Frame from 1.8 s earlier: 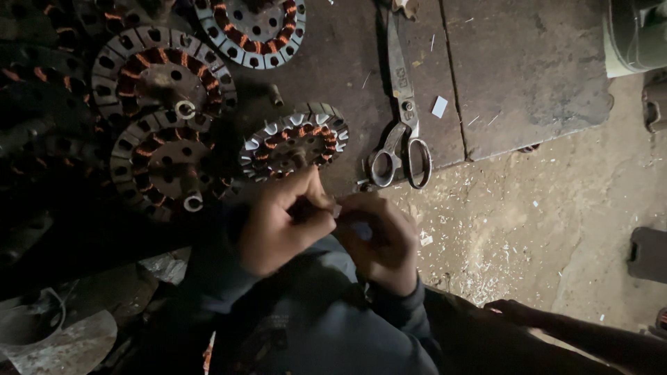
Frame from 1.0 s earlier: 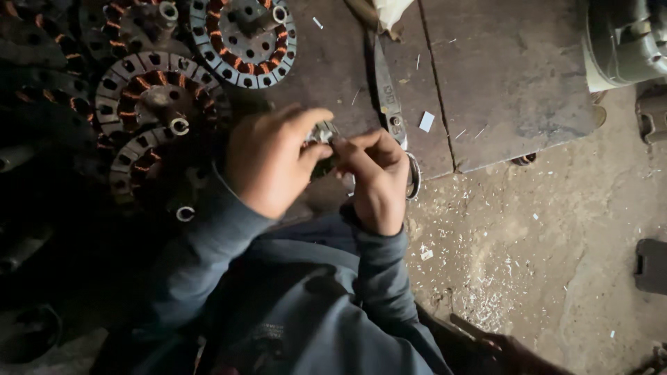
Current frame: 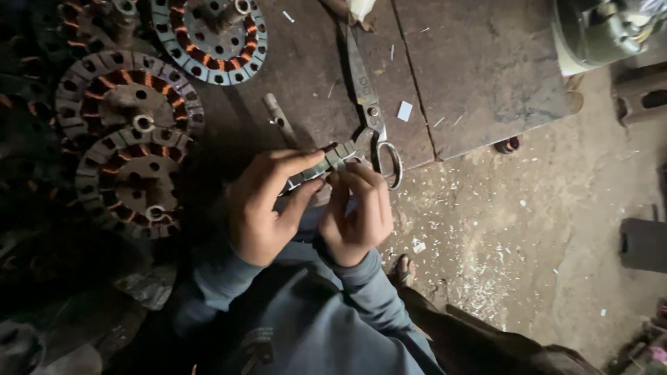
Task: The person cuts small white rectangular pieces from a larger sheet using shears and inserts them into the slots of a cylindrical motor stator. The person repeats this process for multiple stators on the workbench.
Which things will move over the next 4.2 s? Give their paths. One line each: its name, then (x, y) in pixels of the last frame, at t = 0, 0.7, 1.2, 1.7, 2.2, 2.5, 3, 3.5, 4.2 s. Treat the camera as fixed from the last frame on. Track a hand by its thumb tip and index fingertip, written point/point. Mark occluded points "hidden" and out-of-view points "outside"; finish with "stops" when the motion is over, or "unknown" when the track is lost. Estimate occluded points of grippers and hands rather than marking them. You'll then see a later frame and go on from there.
copper-wound stator with white slot liners: (316, 170) (295, 178) (290, 207) (289, 206) (297, 150) (308, 158) stops
large metal shears: (372, 112) (372, 112) (372, 112) (372, 112) (372, 112) (372, 112) (377, 160) (413, 240) (402, 231)
small white rectangular piece: (336, 172) (316, 182) hidden hidden hidden hidden hidden hidden hidden
small white rectangular piece: (404, 110) (404, 110) (404, 110) (404, 110) (404, 110) (404, 110) (404, 110) (417, 107) (419, 192)
left hand: (315, 177)/(314, 153) (309, 189)/(300, 158) (305, 221)/(297, 194) (310, 223)/(307, 196) (303, 139)/(298, 112) (298, 134)/(298, 110) (358, 205)/(353, 209) (423, 157)/(427, 123) (422, 201)/(427, 193)
right hand: (339, 174)/(345, 170) (317, 183)/(330, 156) (313, 209)/(325, 190) (322, 218)/(334, 195) (325, 152)/(338, 117) (366, 169)/(388, 145) (358, 213)/(378, 205) (377, 268)/(378, 268) (365, 256)/(387, 231)

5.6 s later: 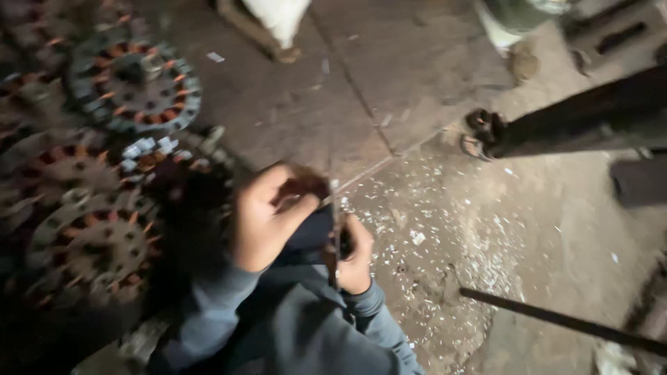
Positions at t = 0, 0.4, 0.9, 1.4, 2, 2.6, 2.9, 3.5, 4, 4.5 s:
copper-wound stator with white slot liners: (175, 167) (175, 167) (175, 167) (175, 167) (175, 167) (175, 167) (225, 178) (263, 157) (249, 189) (246, 194)
large metal shears: (335, 224) (330, 206) (340, 137) (313, 122) stops
small white rectangular piece: (324, 199) (318, 187) (314, 184) (321, 189) (323, 204) (327, 225) (318, 228) (307, 214) (289, 173) (293, 180)
left hand: (314, 202)/(316, 185) (314, 192)/(312, 182) (309, 191)/(309, 179) (300, 189)/(303, 181) (305, 209)/(300, 207) (220, 186)/(216, 164) (256, 201)/(257, 170) (285, 158)/(276, 121) (260, 189)/(251, 159) (267, 200)/(271, 164)
right hand: (327, 248)/(338, 230) (336, 247)/(352, 244) (352, 184)/(375, 167) (359, 208)/(355, 201) (350, 215)/(348, 215) (335, 240)/(342, 231) (335, 242)/(332, 234) (316, 223)/(320, 220) (296, 182)/(301, 178) (301, 181)/(306, 177)

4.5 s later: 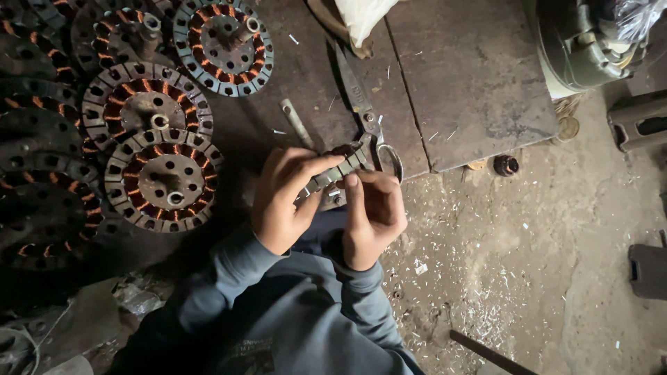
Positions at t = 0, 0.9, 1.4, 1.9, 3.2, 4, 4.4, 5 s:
copper-wound stator with white slot liners: (328, 174) (334, 170) (304, 188) (299, 196) (275, 183) (241, 162) stops
plastic bag with yellow label: (363, 16) (363, 16) (363, 16) (363, 16) (363, 16) (363, 16) outside outside
left hand: (319, 186)/(337, 154) (311, 185)/(331, 155) (286, 189)/(283, 172) (278, 198)/(278, 184) (260, 184)/(254, 163) (402, 38)/(423, 29) outside outside
right hand: (354, 178)/(359, 176) (345, 186)/(354, 178) (337, 209)/(350, 192) (355, 219)/(365, 200) (292, 205)/(310, 160) (359, 204)/(376, 180) (357, 205)/(378, 186) (349, 204)/(371, 184)

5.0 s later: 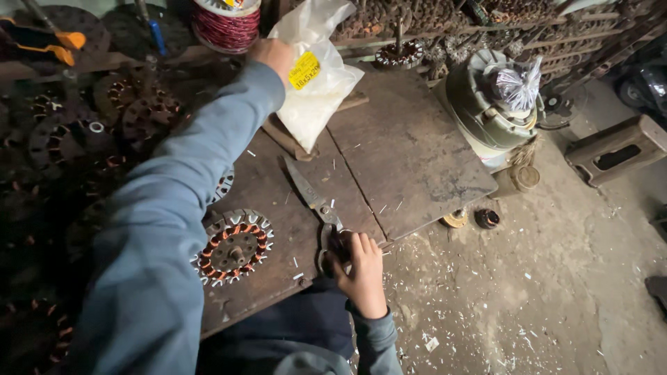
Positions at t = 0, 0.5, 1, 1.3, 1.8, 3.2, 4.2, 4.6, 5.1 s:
plastic bag with yellow label: (313, 78) (301, 93) (298, 91) (292, 101) (291, 112) (355, 119) (382, 94) (352, 96) (352, 96)
bunch of white rectangular pieces: hidden hidden hidden hidden hidden hidden hidden (376, 183) (347, 207)
left hand: (279, 55)/(282, 53) (275, 58)/(274, 44) (285, 25)/(283, 24) (265, 54)/(267, 56) (246, 100)/(246, 100) (348, 162)/(349, 161) (357, 127)/(360, 119) (367, 190)/(360, 183) (334, 192)/(358, 174)
right hand: (332, 257)/(345, 235) (328, 254)/(341, 236) (328, 259)/(341, 239) (329, 257)/(343, 234) (327, 252)/(343, 234) (333, 292)/(352, 271) (366, 139)/(375, 105) (347, 260)/(354, 232) (325, 290)/(340, 258)

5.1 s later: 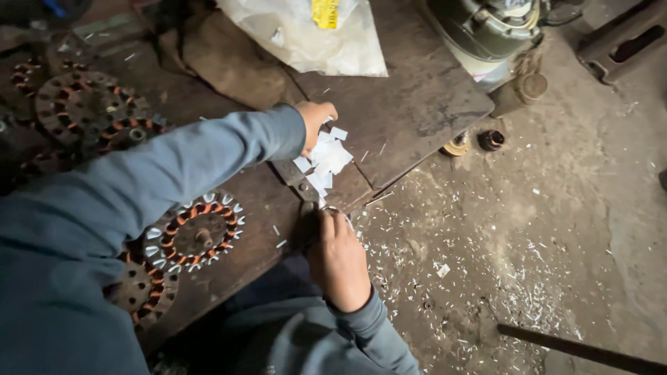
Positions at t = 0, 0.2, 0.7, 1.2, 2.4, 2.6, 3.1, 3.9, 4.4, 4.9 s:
large metal shears: (302, 186) (306, 196) (321, 215) (322, 244) (433, 309) (423, 306) (409, 275) (340, 252) stops
small white rectangular piece: hidden hidden (327, 150) (296, 211) hidden hidden hidden hidden hidden hidden
left hand: (311, 143)/(333, 117) (318, 134)/(332, 114) (331, 145)/(334, 135) (290, 220)/(286, 201) (426, 253)/(429, 222) (347, 201)/(345, 181) (321, 176)/(313, 157) (318, 204)/(320, 194) (325, 202)/(325, 193) (326, 200)/(327, 193)
right hand: (313, 246)/(322, 211) (312, 255)/(325, 224) (309, 262)/(326, 270) (307, 301)/(311, 251) (405, 339)/(398, 342) (460, 332)/(398, 312) (370, 292)/(375, 292) (329, 281)/(328, 266) (336, 285)/(335, 279) (330, 282)/(335, 278)

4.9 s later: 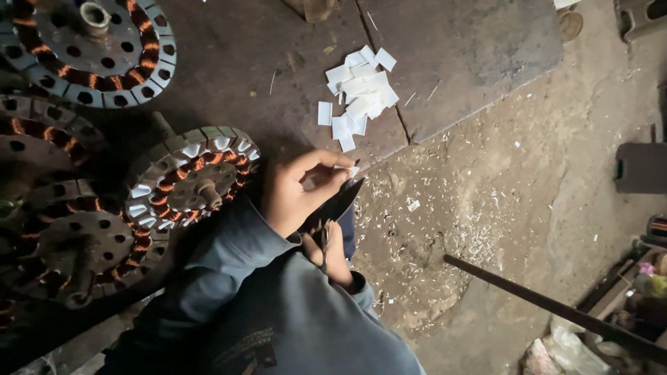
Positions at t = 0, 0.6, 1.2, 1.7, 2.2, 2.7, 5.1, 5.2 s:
copper-wound stator with white slot liners: (193, 179) (193, 179) (193, 179) (193, 179) (193, 179) (193, 179) (220, 223) (250, 240)
large metal shears: (329, 214) (335, 218) (333, 205) (325, 136) (318, 136) stops
small white rectangular piece: (352, 171) (351, 178) (349, 182) (331, 227) (295, 234) (277, 244) hidden hidden
left hand: (345, 176)/(347, 166) (349, 186)/(352, 176) (344, 185)/(343, 177) (318, 234)/(316, 223) (281, 244)/(278, 235) (276, 259)/(260, 262) (260, 247)/(249, 228) (267, 254)/(258, 238)
right hand: (304, 234)/(311, 233) (304, 234)/(312, 236) (309, 232)/(314, 227) (341, 197)/(351, 169) (313, 238)/(312, 228) (290, 252)/(288, 246) (279, 260)/(286, 238) (296, 254)/(304, 232)

